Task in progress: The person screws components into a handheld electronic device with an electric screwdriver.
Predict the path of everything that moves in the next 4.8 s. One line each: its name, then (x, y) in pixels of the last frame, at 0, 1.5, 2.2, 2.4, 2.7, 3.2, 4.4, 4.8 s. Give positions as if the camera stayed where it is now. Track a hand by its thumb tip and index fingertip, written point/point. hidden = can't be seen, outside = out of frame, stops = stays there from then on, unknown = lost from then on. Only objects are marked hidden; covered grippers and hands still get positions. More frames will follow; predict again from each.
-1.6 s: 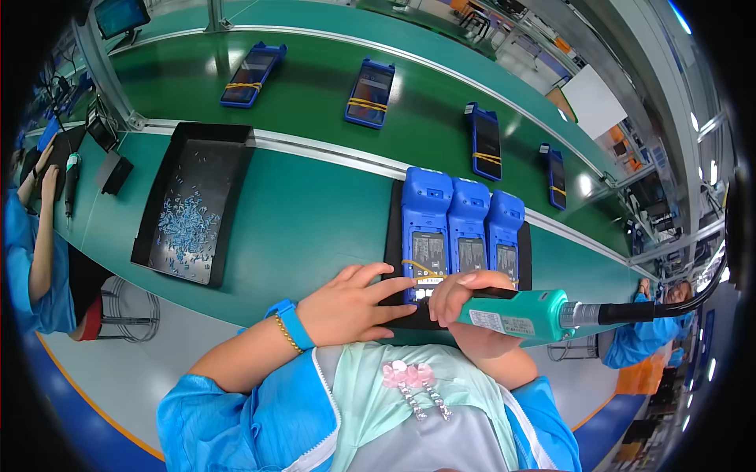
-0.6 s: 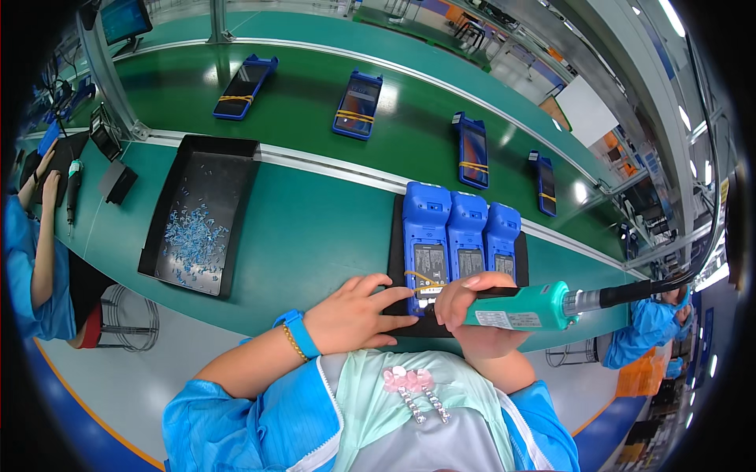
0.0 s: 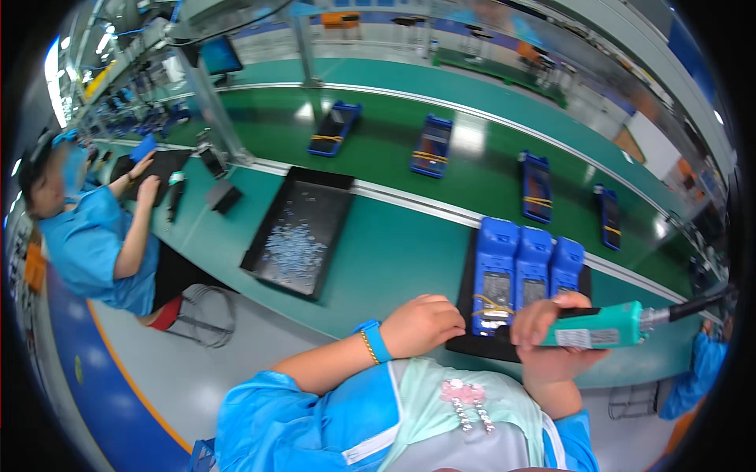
teal electric screwdriver: (587, 327) (622, 338) (602, 332) (522, 303) (516, 276) (456, 181) (440, 187) (489, 172)
blue handheld payment terminal: (566, 269) (566, 269) (566, 269) (566, 269) (566, 269) (561, 294) (555, 189) (542, 180)
left hand: (456, 334)/(458, 327) (410, 377)/(439, 313) (492, 354)/(519, 279) (520, 382)/(551, 259) (554, 299)/(568, 230) (506, 198)/(499, 125) (497, 216)/(488, 119) (528, 221)/(524, 129)
right hand: (617, 354)/(560, 298) (631, 349)/(620, 314) (568, 357)/(594, 312) (523, 343)/(560, 273) (503, 325)/(561, 251) (538, 355)/(578, 314) (550, 216)/(571, 201) (486, 183)/(501, 146)

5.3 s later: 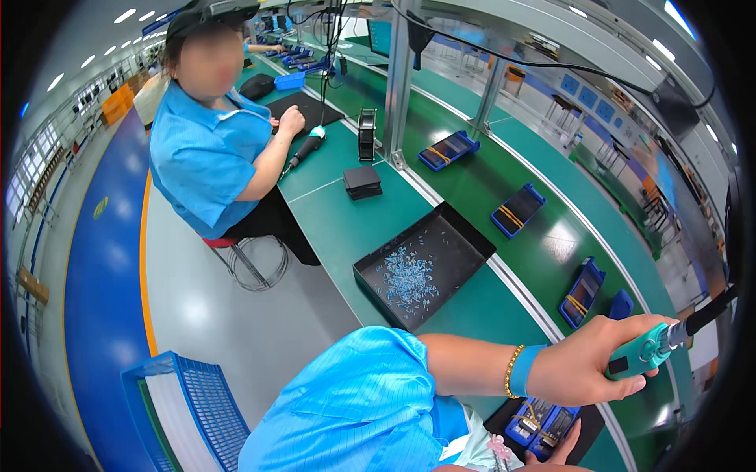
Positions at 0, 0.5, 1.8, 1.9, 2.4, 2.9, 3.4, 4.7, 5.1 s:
teal electric screwdriver: (639, 353) (633, 365) (624, 355) (621, 353) (604, 332) (607, 334) (613, 341) (617, 348) (622, 358)
blue handheld payment terminal: (555, 430) (556, 429) (634, 379) (633, 371) (636, 360) (653, 379) stops
blue handheld payment terminal: (528, 420) (528, 420) (528, 420) (528, 420) (528, 420) (549, 396) (552, 404) (651, 391) (651, 391)
blue handheld payment terminal: (629, 368) (629, 368) (629, 368) (629, 368) (629, 368) (629, 368) (629, 368) (616, 333) (616, 350)
left hand: (634, 386)/(673, 314) (627, 397)/(674, 323) (624, 387)/(653, 325) (619, 387)/(649, 328) (617, 366)/(638, 303) (626, 367)/(640, 295) (630, 371)/(642, 297) (631, 373)/(643, 301) (639, 380)/(651, 300)
right hand: (528, 454)/(580, 420) (529, 456)/(574, 425) (613, 399)/(632, 395) (612, 390)/(632, 385) (607, 379)/(629, 373) (495, 434)/(552, 407) (519, 455)/(563, 411) (587, 347)/(619, 344) (616, 359)/(611, 356)

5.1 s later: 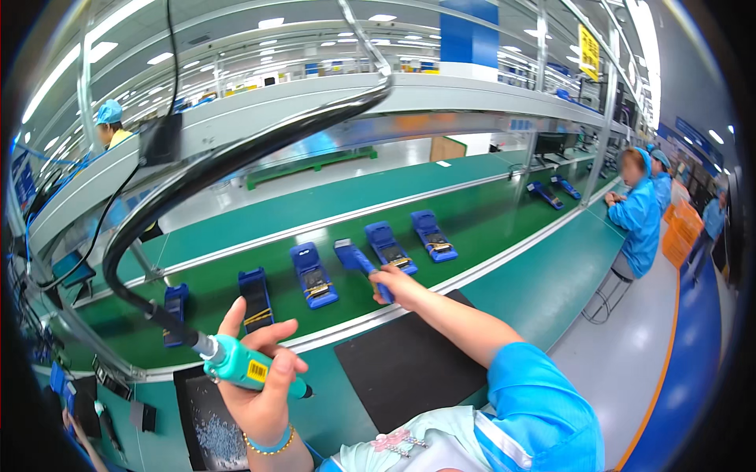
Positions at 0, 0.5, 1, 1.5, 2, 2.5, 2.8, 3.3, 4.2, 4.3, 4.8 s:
teal electric screwdriver: (248, 368) (271, 357) (306, 326) (302, 319) (308, 324) (318, 323) (316, 328) (326, 327) (317, 332) (327, 336) (331, 330)
blue handheld payment terminal: (364, 270) (400, 363) (404, 369) (411, 360) (407, 379) stops
left hand: (285, 353)/(232, 300) (317, 352)/(261, 293) (339, 344)/(284, 274) (335, 339)/(281, 268) (340, 342)/(284, 268) (347, 345)/(300, 269) (346, 345)/(288, 269) (354, 346)/(297, 273) (351, 350)/(290, 275) (353, 355)/(294, 280) (357, 355)/(299, 275)
right hand: (371, 274)/(374, 272) (443, 377)/(405, 377) (424, 374)/(419, 363) (438, 368)/(427, 352) (460, 363)/(429, 316) (460, 307)/(453, 281) (464, 297)/(465, 287) (462, 303)/(461, 293) (463, 302)/(462, 292) (464, 302)/(464, 292) (474, 293)/(469, 284)

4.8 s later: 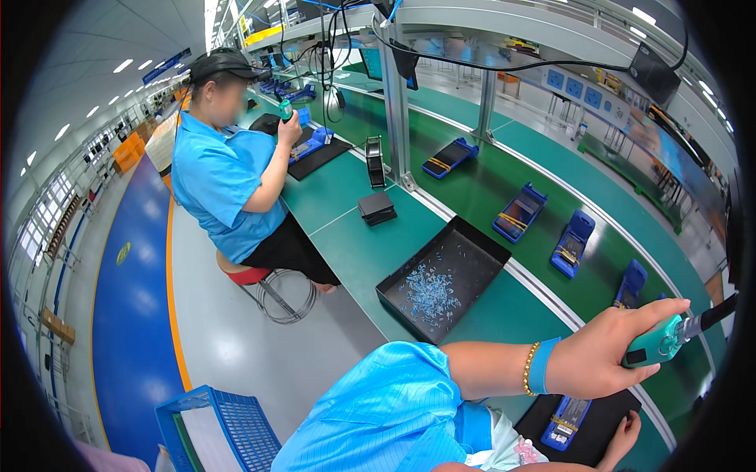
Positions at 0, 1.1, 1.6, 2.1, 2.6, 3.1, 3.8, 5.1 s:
teal electric screwdriver: (657, 341) (624, 419) hidden hidden (664, 423) (660, 420) (630, 433) (625, 437)
left hand: (641, 372)/(684, 292) (590, 447)/(642, 385) (527, 423)/(585, 378) (526, 441)/(578, 380) (530, 445)/(577, 388) (529, 444)/(575, 389) (536, 446)/(569, 396) unknown
right hand: (625, 422)/(633, 413) (594, 450)/(641, 406) unknown

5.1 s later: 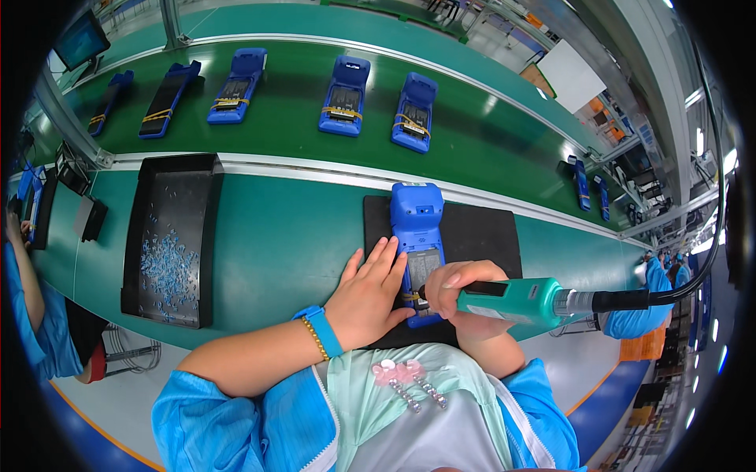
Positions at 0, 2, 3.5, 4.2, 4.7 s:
teal electric screwdriver: (510, 301) (547, 281) (553, 277) (560, 309) (565, 310)
right hand: (512, 301)/(449, 285) (560, 287)/(497, 261) (571, 286)/(507, 258) (556, 309)/(509, 307) (552, 314)/(515, 305)

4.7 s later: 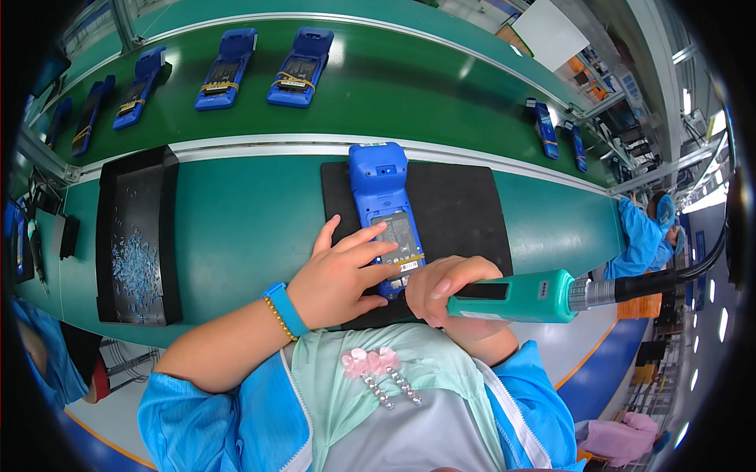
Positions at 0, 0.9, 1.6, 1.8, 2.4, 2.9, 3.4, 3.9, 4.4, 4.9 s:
teal electric screwdriver: (514, 297) (529, 301) (540, 299) (552, 287) (589, 275) (599, 263) (576, 260) (565, 263) (557, 263) (545, 277)
left hand: (378, 305)/(396, 275) (394, 302)/(414, 272) (405, 298)/(423, 270) (408, 298)/(426, 269) (423, 292)/(421, 287) (153, 281)/(148, 260) (424, 302)/(449, 286) stops
right hand: (495, 303)/(437, 290) (504, 300)/(458, 292) (471, 315)/(474, 298) (520, 297)/(491, 283) (594, 295)/(542, 270) (607, 274)/(568, 243) (589, 261)/(539, 249) (577, 265)/(525, 252) (570, 265)/(512, 252) (532, 286)/(495, 261)

